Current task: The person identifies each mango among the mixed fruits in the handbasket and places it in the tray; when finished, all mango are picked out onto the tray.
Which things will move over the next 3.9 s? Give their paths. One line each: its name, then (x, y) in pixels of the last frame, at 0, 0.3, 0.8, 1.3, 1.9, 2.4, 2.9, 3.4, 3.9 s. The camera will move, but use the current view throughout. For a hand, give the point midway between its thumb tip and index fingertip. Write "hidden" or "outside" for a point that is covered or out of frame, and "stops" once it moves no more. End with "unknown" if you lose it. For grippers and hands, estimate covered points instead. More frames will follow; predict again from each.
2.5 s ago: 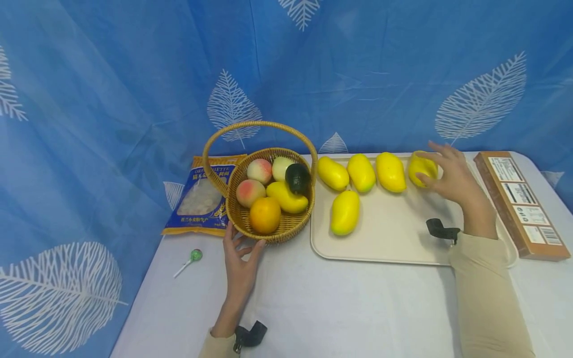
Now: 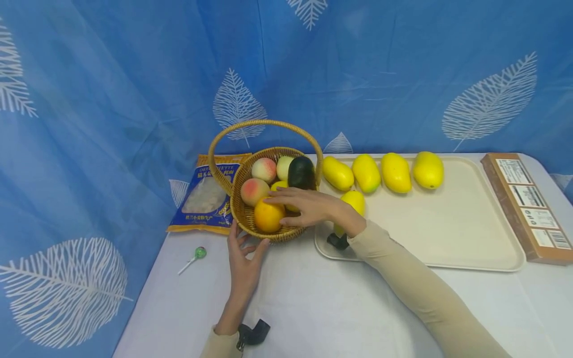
yellow mango: (289, 198) (288, 202) (288, 202) (288, 202) (285, 204) (288, 202) (336, 178) (382, 205) (387, 210)
right hand: (273, 212) (275, 210) (279, 210) (282, 209) (280, 210) (286, 212) (337, 194) (384, 214) (386, 219)

